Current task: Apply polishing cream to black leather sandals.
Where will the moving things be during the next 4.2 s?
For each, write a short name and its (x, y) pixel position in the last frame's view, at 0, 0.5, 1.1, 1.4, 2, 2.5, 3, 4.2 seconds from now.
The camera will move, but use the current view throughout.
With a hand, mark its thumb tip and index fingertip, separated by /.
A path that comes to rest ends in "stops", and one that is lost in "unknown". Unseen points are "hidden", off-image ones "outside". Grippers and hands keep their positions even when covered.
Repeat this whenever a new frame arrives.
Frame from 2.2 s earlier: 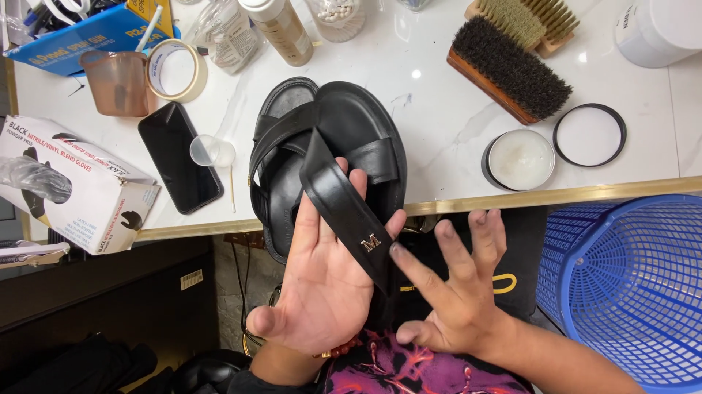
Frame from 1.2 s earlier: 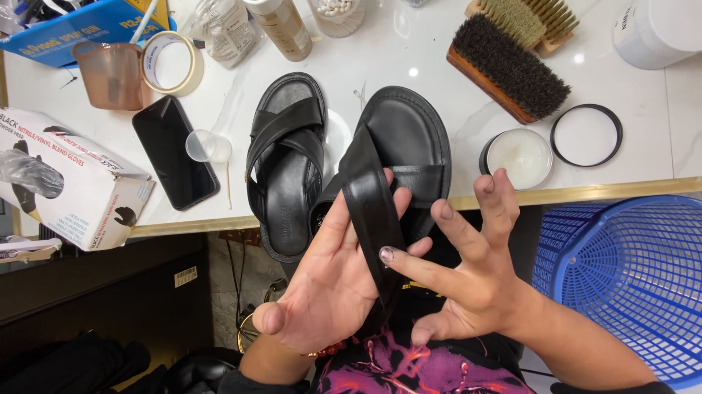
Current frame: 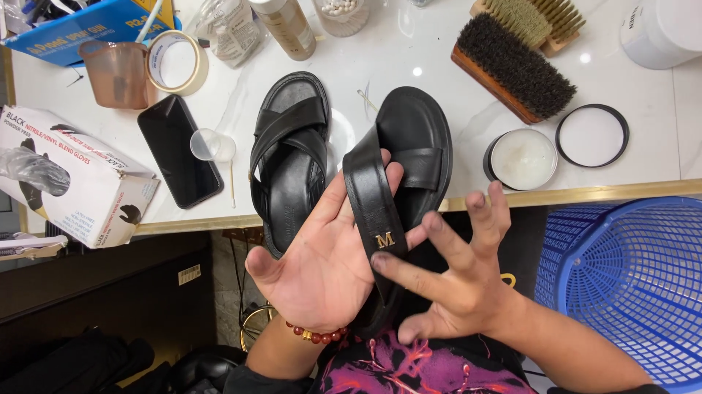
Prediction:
black leather cross-strap sandal: (397, 199) (383, 161) (390, 147) (425, 134) (376, 158) (377, 156) (376, 150) (371, 144)
left hand: (252, 255)/(362, 157) (274, 223)/(349, 133) (404, 192)/(408, 154) (394, 214)/(407, 134) (304, 298)/(342, 157) (346, 207)/(369, 170) (342, 185)/(377, 166) (327, 153)/(369, 150)
right hand: (400, 338)/(380, 266) (434, 310)/(406, 246) (465, 262)/(452, 206) (440, 267)/(443, 203) (428, 309)/(409, 249) (414, 235)/(414, 180) (413, 235)/(416, 186) (401, 232)/(406, 181)

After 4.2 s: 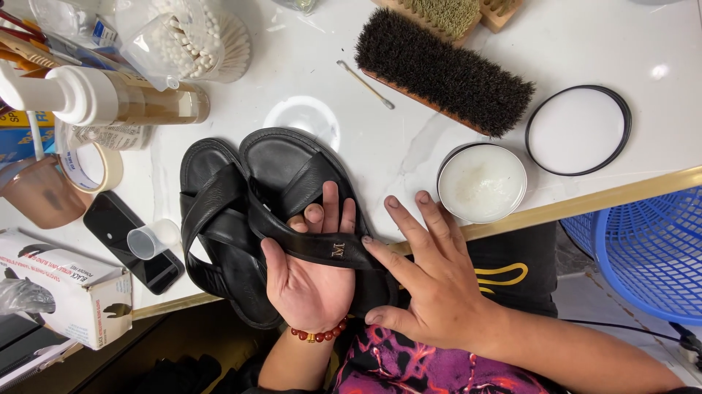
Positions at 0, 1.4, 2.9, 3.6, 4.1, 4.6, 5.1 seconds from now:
black leather cross-strap sandal: (309, 213) (296, 237) (266, 305) (231, 307) (252, 285) (284, 303) (340, 326)
left hand: (262, 240)/(302, 231) outside/(249, 240) outside/(226, 276) outside/(179, 310) outside/(188, 266) outside/(234, 260) outside/(290, 263)
right hand: (362, 318)/(366, 239) outside/(346, 299) outside/(343, 335) outside/(345, 340) outside/(358, 383) outside/(344, 377) outside

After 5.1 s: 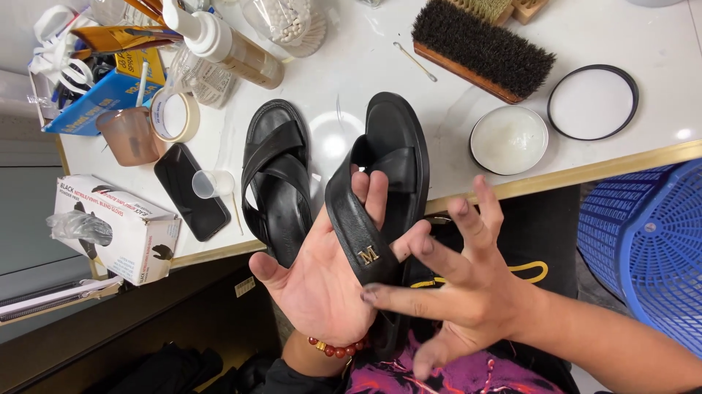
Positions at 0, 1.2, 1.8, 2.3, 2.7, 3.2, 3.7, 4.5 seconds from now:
black leather cross-strap sandal: (384, 208) (387, 214) (379, 210) (353, 204) (365, 221) (373, 231) (380, 243) (407, 199)
left hand: (252, 260)/(347, 169) (250, 245)/(367, 173) (247, 259)/(360, 170) (243, 306)/(339, 186) (272, 348)/(362, 200) (314, 385)/(390, 219) outside/(417, 245) (387, 216)/(405, 200)
right hand: (414, 384)/(373, 301) (439, 383)/(392, 307) (427, 342)/(398, 269) (424, 336)/(405, 260) (421, 332)/(401, 249) (421, 325)/(401, 248) (435, 294)/(408, 205) (445, 275)/(436, 216)

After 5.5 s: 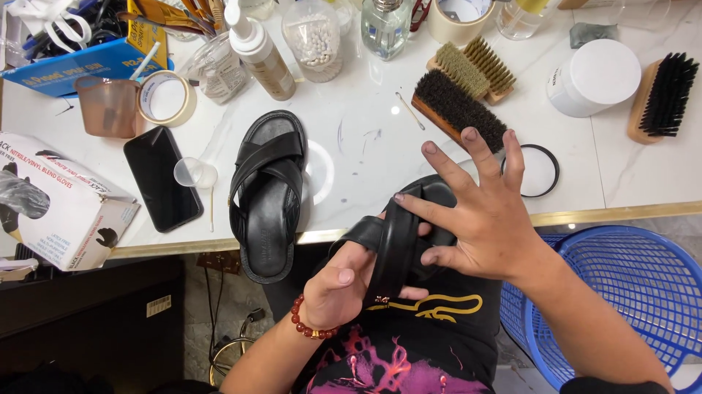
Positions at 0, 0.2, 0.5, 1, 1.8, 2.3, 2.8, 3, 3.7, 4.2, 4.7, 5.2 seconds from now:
black leather cross-strap sandal: (395, 243) (387, 250) (380, 253) (373, 262) (377, 272) (373, 251) (375, 244) (369, 240) (371, 246) (349, 262) (353, 283) (356, 279)
left hand: (347, 270)/(399, 208) (323, 277)/(395, 218) (309, 280)/(387, 221) (293, 283)/(381, 225) (286, 304)/(391, 238) (286, 265)/(386, 225) (277, 250)/(387, 214) (268, 238)/(387, 209) (269, 296)/(384, 222) (337, 389)/(389, 244) outside/(402, 255) outside/(396, 261)
right hand: (416, 268)/(397, 205) (423, 318)/(390, 248) (410, 323)/(381, 251) (406, 321)/(384, 244) (406, 336)/(382, 253) (391, 331)/(377, 257) (401, 348)/(379, 283) (396, 372)/(369, 302) (400, 325)/(379, 253) (412, 340)/(385, 252) (424, 342)/(392, 256) (445, 351)/(394, 265)

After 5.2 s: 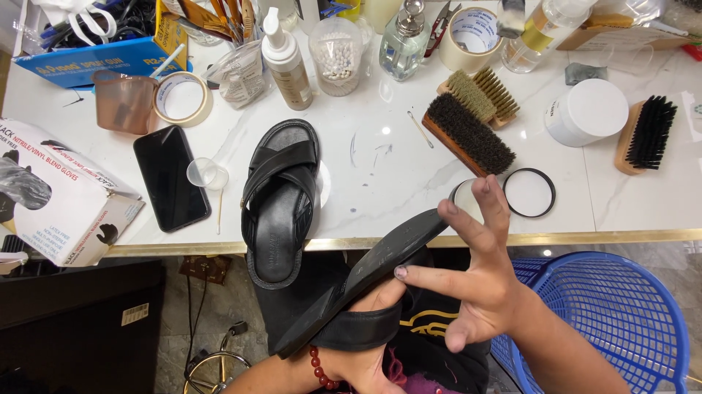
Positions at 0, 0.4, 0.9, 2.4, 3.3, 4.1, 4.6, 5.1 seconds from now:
black leather cross-strap sandal: (362, 287) (359, 283) (390, 217) (375, 216) (387, 206) (385, 212) (379, 212) (394, 229)
left hand: outside/(402, 270) outside/(393, 251) (319, 212)/(386, 179) (343, 284)/(317, 220) (362, 218)/(383, 198) (343, 202)/(373, 188) (353, 218)/(374, 192) (361, 231)/(377, 201)
right hand: (457, 354)/(403, 272) (469, 364)/(417, 289) (519, 270)/(500, 227) (484, 232)/(495, 213) (459, 232)/(474, 199) (455, 228)/(465, 193) (471, 269)/(460, 224) (418, 281)/(418, 232)

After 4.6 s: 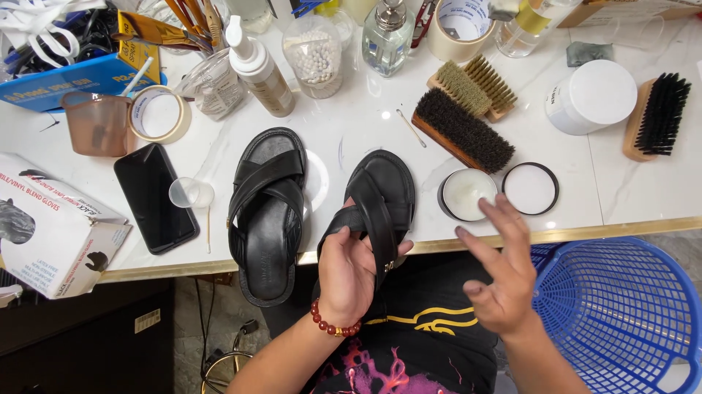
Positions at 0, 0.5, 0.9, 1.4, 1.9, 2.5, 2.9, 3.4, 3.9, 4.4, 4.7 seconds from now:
black leather cross-strap sandal: (371, 219) (386, 239) (390, 241) (386, 239) (381, 241) (376, 235) (370, 235) (372, 234) (385, 235) (370, 232) (359, 228)
left hand: (344, 226)/(366, 196) (352, 242)/(369, 206) (358, 252)/(369, 213) (358, 256)/(366, 217) (356, 261)/(361, 218) (342, 257)/(349, 213) (338, 257)/(342, 212) (329, 253)/(347, 210) (349, 257)/(360, 215) (333, 255)/(347, 218) (326, 266)/(334, 224)
right hand: (468, 282)/(456, 229) (412, 295)/(412, 240) (412, 313)/(400, 253) (404, 311)/(393, 250) (415, 303)/(405, 235) (420, 309)/(411, 238) (414, 307)/(409, 234) (422, 334)/(402, 270) (404, 320)/(391, 249) (410, 298)/(409, 227) (425, 308)/(407, 226)

